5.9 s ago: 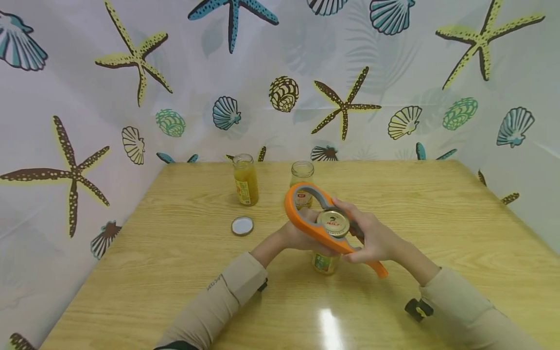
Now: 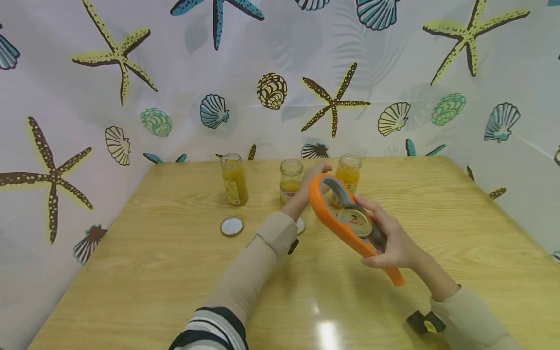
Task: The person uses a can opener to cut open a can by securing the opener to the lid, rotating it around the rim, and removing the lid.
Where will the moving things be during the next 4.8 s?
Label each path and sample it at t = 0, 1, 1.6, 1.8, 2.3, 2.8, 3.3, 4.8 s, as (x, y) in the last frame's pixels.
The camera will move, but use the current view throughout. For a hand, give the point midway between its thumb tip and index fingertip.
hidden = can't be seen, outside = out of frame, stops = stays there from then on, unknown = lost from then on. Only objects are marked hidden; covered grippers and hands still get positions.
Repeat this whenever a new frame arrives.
orange and gray jar opener: (352, 225) (343, 224) (341, 221) (340, 220) stops
gold jar lid with white underside: (354, 223) (345, 221) (343, 218) (342, 218) (340, 220) stops
left hand: (334, 175) (328, 218) (332, 212) (332, 204) (331, 206) (336, 208) stops
right hand: (355, 226) (347, 225) (344, 223) (344, 223) (342, 225) (342, 226) (341, 226) (338, 226)

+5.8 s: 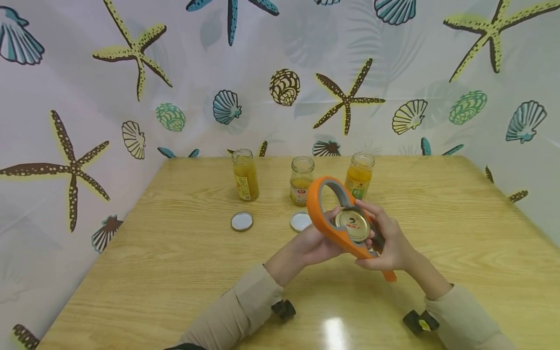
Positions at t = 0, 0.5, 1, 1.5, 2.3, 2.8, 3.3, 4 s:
orange and gray jar opener: (347, 225) (347, 225) (344, 224) (341, 224) (340, 229) (337, 231) (339, 235) (358, 218)
gold jar lid with white underside: (353, 226) (352, 226) (349, 224) (347, 225) (347, 231) (344, 233) (342, 237) (337, 222)
left hand: (351, 211) (354, 214) (350, 212) (347, 211) (347, 218) (347, 222) (345, 228) (342, 212)
right hand: (353, 226) (352, 227) (352, 228) (350, 230) (350, 231) (345, 234) (349, 233) (369, 219)

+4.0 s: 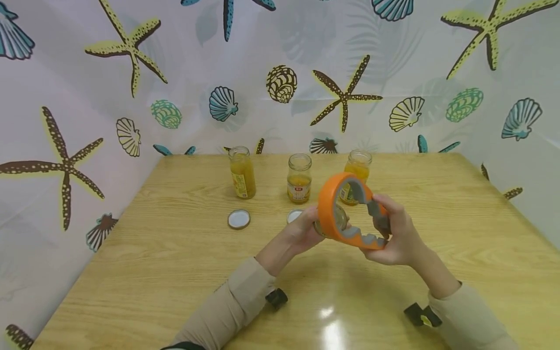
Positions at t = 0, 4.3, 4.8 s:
orange and gray jar opener: (354, 216) (353, 226) (359, 235)
right hand: (366, 217) (363, 231) (365, 238)

